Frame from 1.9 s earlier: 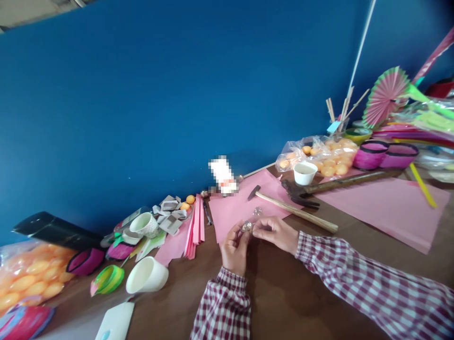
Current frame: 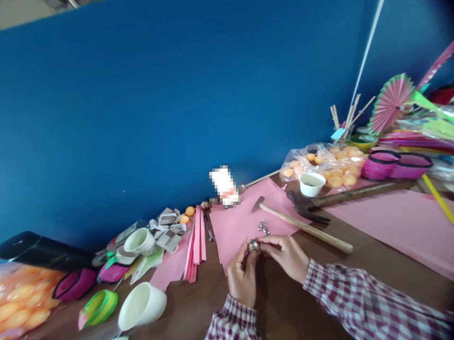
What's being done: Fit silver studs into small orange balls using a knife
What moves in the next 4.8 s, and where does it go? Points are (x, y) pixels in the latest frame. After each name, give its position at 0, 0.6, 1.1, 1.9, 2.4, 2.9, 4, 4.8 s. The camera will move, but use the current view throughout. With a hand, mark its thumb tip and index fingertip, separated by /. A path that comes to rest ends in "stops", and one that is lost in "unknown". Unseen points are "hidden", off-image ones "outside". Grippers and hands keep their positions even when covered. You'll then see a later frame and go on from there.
orange ball with silver studs: (253, 246) (250, 252) (238, 249) (226, 248) stops
small hammer with light wooden handle: (299, 224) (299, 224) (293, 221) (278, 236) (277, 241) (277, 250) (278, 247) (278, 241)
left hand: (253, 253)/(248, 239) (247, 252)/(243, 241) (242, 255)/(232, 238) (235, 252)/(221, 239) (235, 250)/(228, 241) (234, 250)/(226, 239) (230, 248)/(227, 240) (224, 249)/(224, 245)
right hand: (260, 247)/(253, 238) (273, 241)/(261, 231) (300, 226)/(286, 221) (284, 246)/(276, 235) (284, 253)/(270, 235) (283, 253)/(268, 235) (284, 254)/(268, 234) (284, 251)/(270, 230)

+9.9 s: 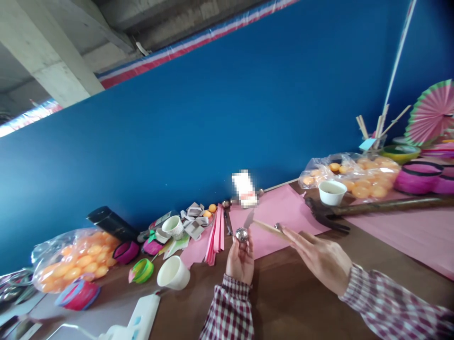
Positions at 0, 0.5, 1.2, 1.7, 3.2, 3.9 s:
left hand: (237, 238)/(240, 232) (237, 237)/(241, 232) (241, 238)/(238, 230) (246, 239)/(240, 229) (246, 239)/(239, 230) (251, 241)/(242, 229)

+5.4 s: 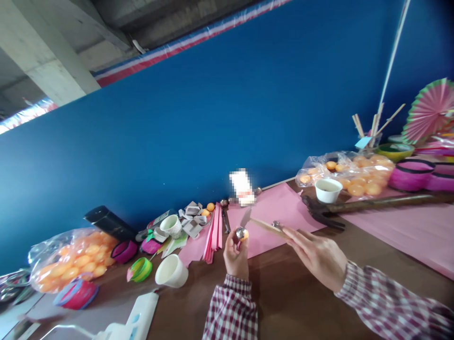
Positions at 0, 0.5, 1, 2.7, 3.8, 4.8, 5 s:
orange ball with silver studs: (242, 234) (244, 234) (246, 235) (249, 237) (252, 236) (255, 236) (258, 239)
small hammer with light wooden handle: (287, 235) (290, 234) (309, 224) hidden (314, 228) stops
left hand: (246, 238)/(236, 228) (245, 237)/(237, 228) (248, 238)/(240, 229) (253, 239)/(246, 231) (256, 241)/(248, 229) (260, 240)/(253, 230) (262, 240)/(254, 231)
right hand: (292, 243)/(281, 227) (294, 237)/(282, 222) (310, 225)/(295, 213) unknown

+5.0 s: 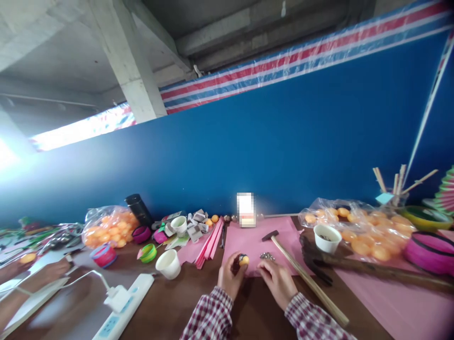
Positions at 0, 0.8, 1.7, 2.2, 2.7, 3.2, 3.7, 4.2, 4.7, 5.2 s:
right hand: (261, 266)/(260, 271) (260, 271)/(256, 270) (258, 268)/(255, 274) (260, 270)/(258, 273) (255, 260)/(255, 262) (254, 261)/(256, 262) (253, 262)/(254, 266) (253, 262)/(253, 266) stops

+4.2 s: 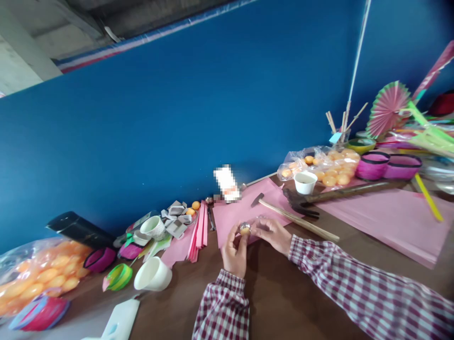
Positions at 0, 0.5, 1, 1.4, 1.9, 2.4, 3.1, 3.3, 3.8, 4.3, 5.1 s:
right hand: (252, 230)/(252, 233) (252, 231)/(250, 233) (251, 232)/(249, 234) (251, 233)/(247, 231) (251, 233)/(249, 235) (251, 234)/(251, 237) (251, 234)/(245, 225) (251, 235)/(246, 225) (251, 233)/(247, 225) (250, 236)/(244, 225) (250, 241)/(243, 224)

